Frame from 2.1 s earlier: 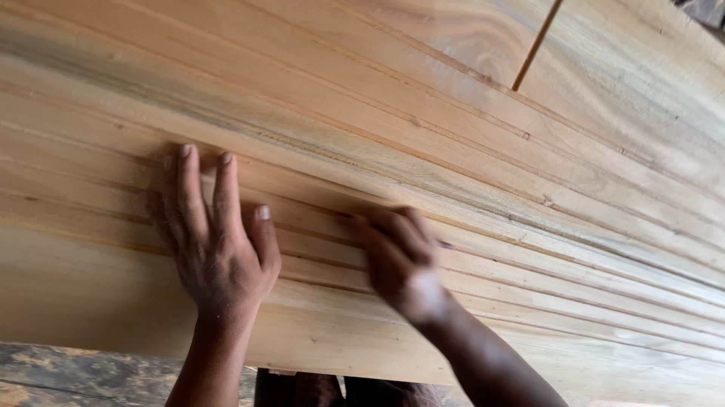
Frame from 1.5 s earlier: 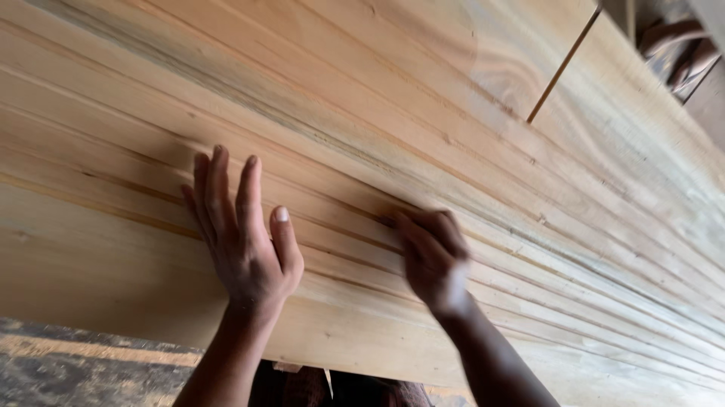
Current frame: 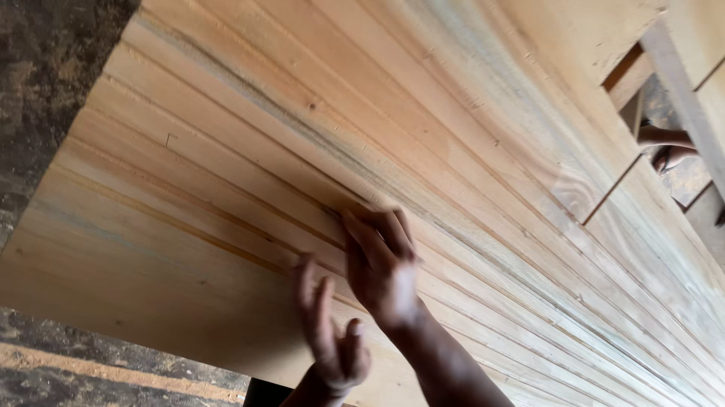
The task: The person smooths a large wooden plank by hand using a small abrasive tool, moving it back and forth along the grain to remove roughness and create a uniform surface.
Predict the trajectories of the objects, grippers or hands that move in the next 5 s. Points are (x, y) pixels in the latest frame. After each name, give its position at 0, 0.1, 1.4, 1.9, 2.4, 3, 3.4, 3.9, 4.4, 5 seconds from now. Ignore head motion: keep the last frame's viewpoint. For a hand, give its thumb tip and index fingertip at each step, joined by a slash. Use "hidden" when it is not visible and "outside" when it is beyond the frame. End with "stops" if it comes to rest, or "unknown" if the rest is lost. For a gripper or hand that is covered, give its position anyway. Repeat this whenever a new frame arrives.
dark folded sandpaper strip: (374, 233) (438, 284) (556, 384) (555, 384) (552, 381) (543, 337) (549, 328) (549, 332) (556, 301) (523, 270)
left hand: (349, 317)/(320, 270) (320, 311)/(288, 267) unknown
right hand: (361, 234)/(357, 223) (406, 262)/(405, 259) (536, 366)/(562, 365) (539, 371)/(565, 369) (538, 366)/(562, 361) (528, 326)/(545, 321) (530, 319)/(545, 316) (532, 321)/(543, 322) (529, 296)/(544, 289) (498, 269)/(504, 261)

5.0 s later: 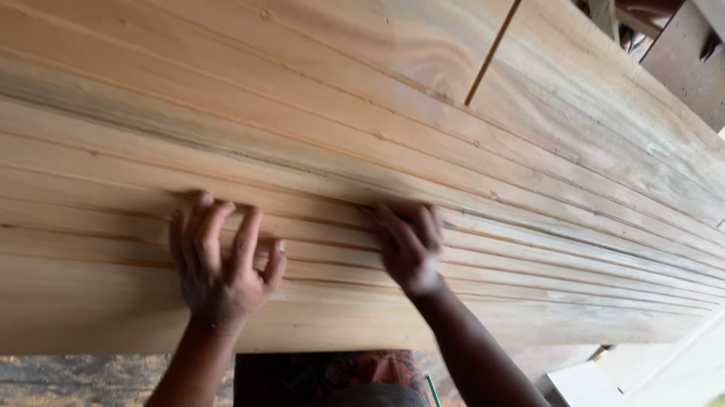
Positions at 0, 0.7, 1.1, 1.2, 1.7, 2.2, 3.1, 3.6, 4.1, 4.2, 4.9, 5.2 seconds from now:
dark folded sandpaper strip: (408, 217) (276, 238) (96, 187) (12, 153) outside outside (365, 224) (411, 215) (499, 237) (453, 226) (395, 221) (449, 245)
left hand: (275, 239)/(253, 209) outside outside outside outside outside unknown
right hand: (380, 220)/(378, 211) (254, 231)/(244, 225) (79, 168)/(65, 170) outside outside outside (346, 228)/(328, 215) (393, 219)/(391, 208) (468, 237)/(470, 230) (434, 233)/(435, 220) (372, 218)/(367, 211) (423, 231)/(420, 229)

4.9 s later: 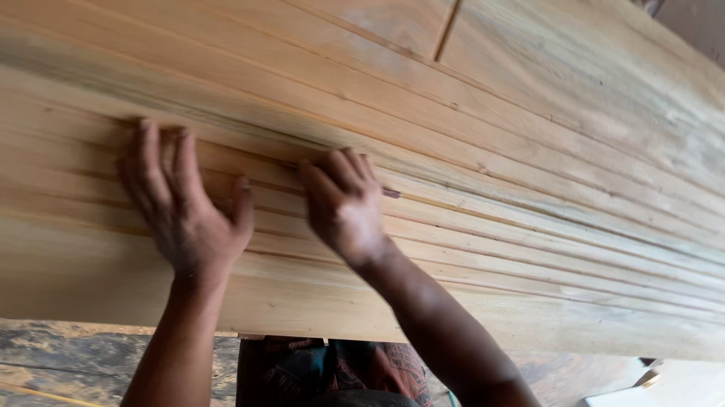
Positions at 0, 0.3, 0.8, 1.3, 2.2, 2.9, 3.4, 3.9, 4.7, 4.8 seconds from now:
dark folded sandpaper strip: (346, 181) (407, 206) (404, 200) (439, 196) (559, 231) (494, 211) (478, 208) (500, 223) (498, 210) (570, 227)
left hand: (237, 170)/(176, 124) (227, 175)/(170, 127) (220, 174)/(163, 126) (207, 208)/(175, 199) (211, 217)/(193, 219) (201, 217)/(187, 226) (195, 214)/(185, 228) (206, 218)/(180, 210) (195, 210)/(186, 219) (198, 214)/(182, 216)
right hand: (319, 178)/(308, 169) (380, 192)/(372, 188) (381, 196)/(372, 189) (416, 212)/(417, 196) (511, 227)/(522, 222) (474, 224)/(479, 216) (452, 222)/(457, 209) (467, 223)/(475, 216) (468, 211)/(470, 204) (527, 211)/(532, 209)

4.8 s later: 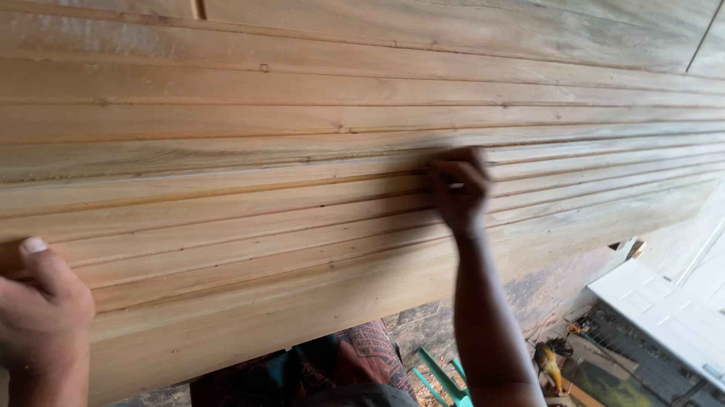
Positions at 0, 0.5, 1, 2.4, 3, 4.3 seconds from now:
dark folded sandpaper strip: (458, 168) (426, 172) (411, 169) (129, 194) (240, 175) outside
left hand: (39, 268)/(28, 274) (53, 262)/(7, 272) (58, 267)/(24, 278) (3, 239)/outside outside outside
right hand: (413, 162)/(414, 159) (392, 172)/(393, 173) (380, 172)/(380, 179) (109, 218)/(86, 207) (212, 166)/(203, 165) outside

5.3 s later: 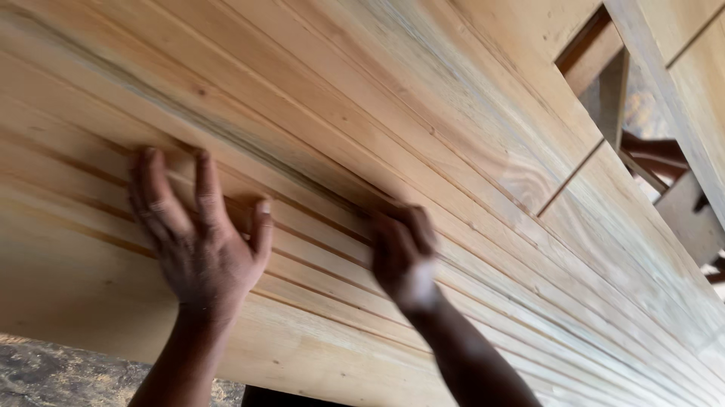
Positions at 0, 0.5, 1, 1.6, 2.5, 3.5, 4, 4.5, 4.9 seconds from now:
dark folded sandpaper strip: (400, 231) (338, 206) (242, 160) (229, 134) (396, 221) (509, 300) (579, 343) (610, 361) (518, 318)
left hand: (266, 197)/(200, 150) (235, 205)/(159, 164) (209, 216)/(137, 177) (197, 229)/(139, 180) (232, 232)/(206, 194) (288, 260)/(275, 260) unknown
right hand: (378, 218)/(370, 219) (317, 181)/(313, 182) (203, 116)/(188, 101) (190, 106)/(175, 94) (369, 230)/(365, 209) (482, 307)/(492, 295) (550, 341)/(560, 338) (589, 342)/(595, 348) (498, 300)/(499, 295)

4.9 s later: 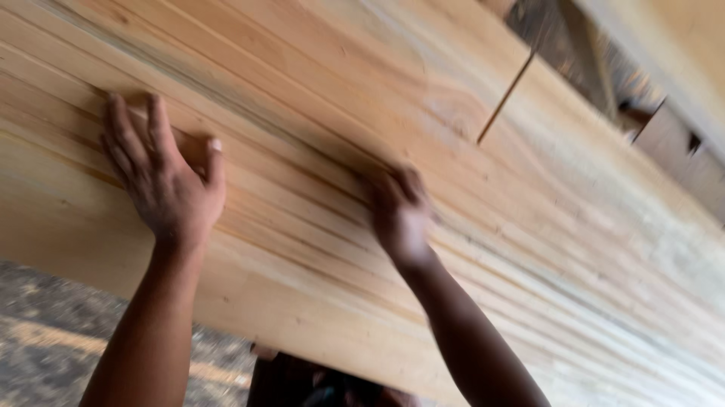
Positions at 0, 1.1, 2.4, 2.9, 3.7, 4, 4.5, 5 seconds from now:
dark folded sandpaper strip: (397, 197) (503, 232) (198, 85) (115, 81) (6, 27) outside (174, 108) (446, 216)
left hand: (215, 149)/(154, 108) (229, 157)/(177, 113) (185, 153)/(135, 109) (1, 90)/outside (12, 102)/outside (5, 94)/outside (21, 100)/outside (181, 154)/(126, 101)
right hand: (375, 181)/(367, 169) (483, 222)/(486, 220) (166, 84)/(161, 70) (88, 63)/(72, 54) outside outside (143, 98)/(120, 78) (406, 198)/(409, 196)

